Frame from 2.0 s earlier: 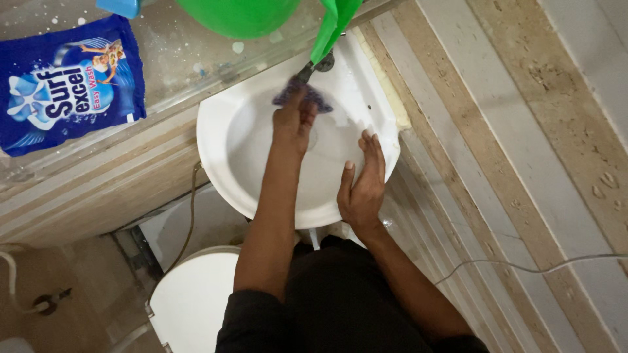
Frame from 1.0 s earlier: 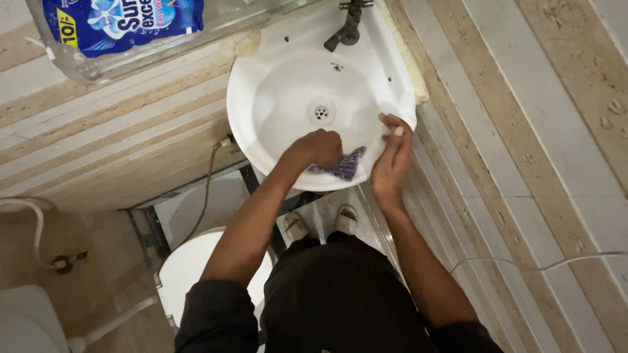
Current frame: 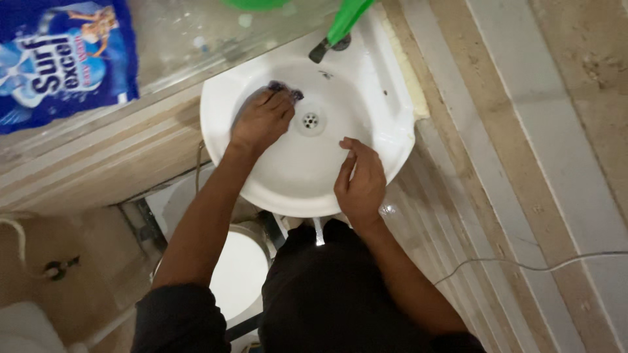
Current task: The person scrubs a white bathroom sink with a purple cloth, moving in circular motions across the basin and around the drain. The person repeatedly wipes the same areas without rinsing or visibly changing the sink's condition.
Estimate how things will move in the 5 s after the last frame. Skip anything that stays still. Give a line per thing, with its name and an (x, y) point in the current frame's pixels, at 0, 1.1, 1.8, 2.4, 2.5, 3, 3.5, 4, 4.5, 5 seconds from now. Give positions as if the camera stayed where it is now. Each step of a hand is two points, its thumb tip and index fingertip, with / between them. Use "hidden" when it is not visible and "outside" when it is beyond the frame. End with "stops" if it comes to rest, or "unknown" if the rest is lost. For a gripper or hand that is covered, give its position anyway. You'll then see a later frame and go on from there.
purple scrubbing cloth: (283, 93) (353, 129) (349, 181) (378, 176) (379, 170) (288, 191) (236, 154) (247, 95) (297, 74) (332, 76)
left hand: (284, 117)/(288, 107) (352, 127)/(344, 113) (349, 180)/(353, 170) (376, 189)/(386, 174) (378, 186)/(389, 172) (293, 208)/(300, 195) (246, 176)/(249, 161) (250, 118)/(248, 87) (295, 97)/(297, 68) (318, 101)/(343, 70)
right hand: (352, 154)/(348, 141) (374, 163)/(391, 140) (412, 149)/(407, 136) (441, 180)/(431, 165) (441, 182)/(432, 166) (382, 174)/(371, 162) (318, 175)/(314, 168) (317, 172)/(311, 163) (319, 169)/(316, 159) (338, 160)/(361, 134)

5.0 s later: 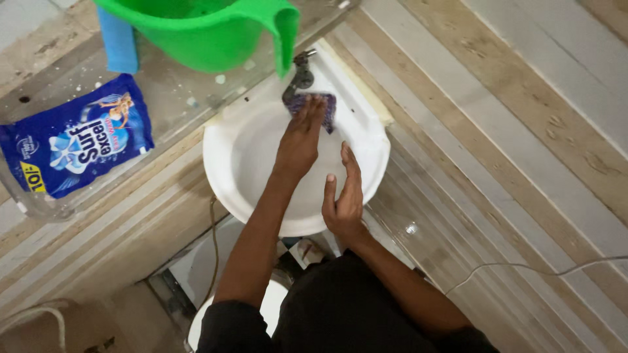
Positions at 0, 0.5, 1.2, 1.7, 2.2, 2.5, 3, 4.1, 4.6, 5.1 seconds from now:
purple scrubbing cloth: (314, 109) (351, 123) (342, 106) (357, 87) (349, 74) (355, 84) (376, 138) (319, 211) (351, 192) (286, 225)
left hand: (308, 132)/(322, 102) (343, 136)/(358, 117) (344, 120)/(347, 100) (368, 97)/(361, 78) (360, 85)/(351, 62) (367, 96)/(358, 71) (372, 168)/(390, 143) (315, 228)/(317, 206) (363, 216)/(369, 191) (299, 239)/(296, 220)
right hand: (333, 174)/(346, 148) (370, 163)/(377, 144) (378, 144)/(385, 123) (378, 143)/(385, 123) (379, 146)/(386, 121) (387, 146)/(395, 124) (397, 193)/(407, 173) (391, 207)/(400, 187) (392, 213)/(399, 196) (357, 216)/(351, 210)

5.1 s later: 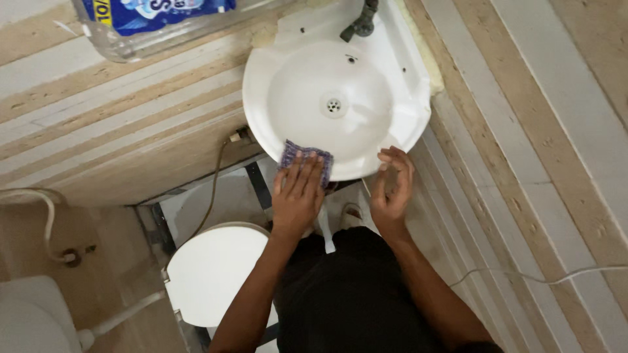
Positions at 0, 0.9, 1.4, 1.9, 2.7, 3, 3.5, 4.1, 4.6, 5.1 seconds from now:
purple scrubbing cloth: (307, 163) (272, 72) (265, 79) (270, 89) (253, 123) (278, 164) (364, 185) (424, 128) (427, 109) (384, 142)
left hand: (316, 181)/(319, 159) (278, 92)/(278, 67) (275, 98)/(261, 74) (286, 106)/(259, 81) (267, 114)/(260, 117) (313, 158)/(281, 160) (389, 180)/(384, 187) (401, 113)/(423, 123) (409, 122)/(410, 107) (378, 157)/(376, 142)
right hand: (384, 166)/(381, 157) (348, 128)/(345, 115) (349, 132)/(343, 120) (347, 133)/(340, 122) (345, 135)/(339, 132) (367, 157)/(363, 149) (413, 184)/(417, 173) (455, 145)/(435, 132) (439, 119)/(421, 111) (439, 128)/(426, 120)

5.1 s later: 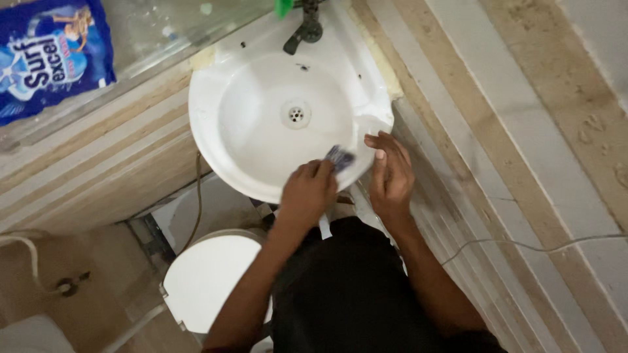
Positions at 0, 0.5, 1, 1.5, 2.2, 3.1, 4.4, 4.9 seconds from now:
purple scrubbing cloth: (338, 160) (311, 172) (355, 125) (332, 88) (260, 83) (251, 117) (314, 76) (266, 77)
left hand: (333, 177)/(329, 161) (305, 182)/(300, 182) (351, 142)/(348, 119) (332, 83)/(316, 85) (235, 93)/(251, 90) (261, 144)/(243, 119) (319, 94)/(313, 80) (283, 84)/(276, 77)
right hand: (381, 150)/(369, 140) (366, 134)/(358, 124) (381, 116)/(374, 99) (364, 116)/(350, 99) (335, 111)/(320, 99) (323, 123)/(313, 114) (379, 130)/(369, 120) (362, 121)/(351, 113)

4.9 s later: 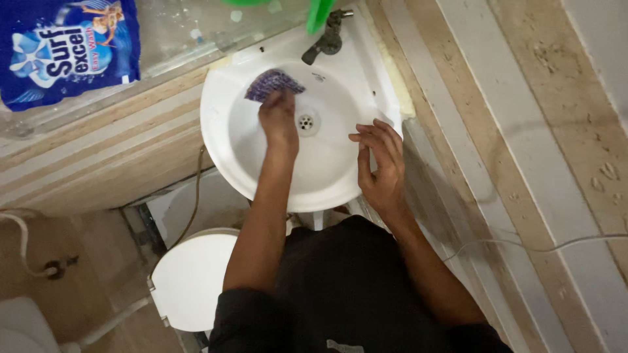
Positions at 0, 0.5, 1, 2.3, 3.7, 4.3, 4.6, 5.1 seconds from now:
purple scrubbing cloth: (273, 87) (255, 100) (309, 171) (325, 157) (262, 107) (319, 172) (342, 150) (281, 177)
left hand: (289, 96)/(283, 88) (273, 134)/(274, 106) (309, 160)/(306, 159) (318, 153)/(316, 148) (281, 123)/(279, 101) (313, 163)/(313, 159) (339, 149)/(336, 136) (271, 169)/(273, 159)
right hand: (364, 145)/(354, 137) (358, 149)/(348, 144) (363, 156)/(352, 154) (368, 144)/(356, 131) (368, 136)/(357, 126) stops

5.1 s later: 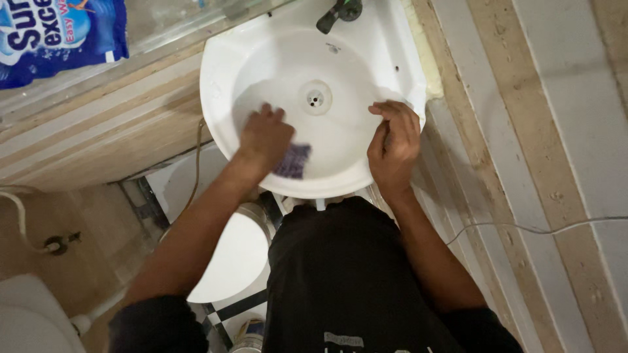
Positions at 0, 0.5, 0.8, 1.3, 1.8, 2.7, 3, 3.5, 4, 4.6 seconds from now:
purple scrubbing cloth: (291, 160) (305, 159) (348, 148) (370, 104) (334, 51) (256, 77) (281, 136) (341, 155) (319, 167) (367, 123)
left hand: (280, 151)/(283, 140) (284, 147)/(281, 143) (326, 154)/(342, 160) (362, 117)/(374, 104) (320, 63)/(318, 46) (272, 104)/(265, 74) (285, 153)/(278, 142) (338, 155)/(336, 154) (311, 159)/(317, 156) (371, 130)/(355, 113)
right hand: (388, 121)/(374, 109) (387, 120)/(373, 108) (391, 124)/(379, 111) (404, 125)/(396, 107) (399, 124)/(388, 107) (386, 126)/(369, 112) (388, 129)/(373, 110) (394, 120)/(379, 105) (403, 142)/(395, 133) (416, 162)/(415, 143)

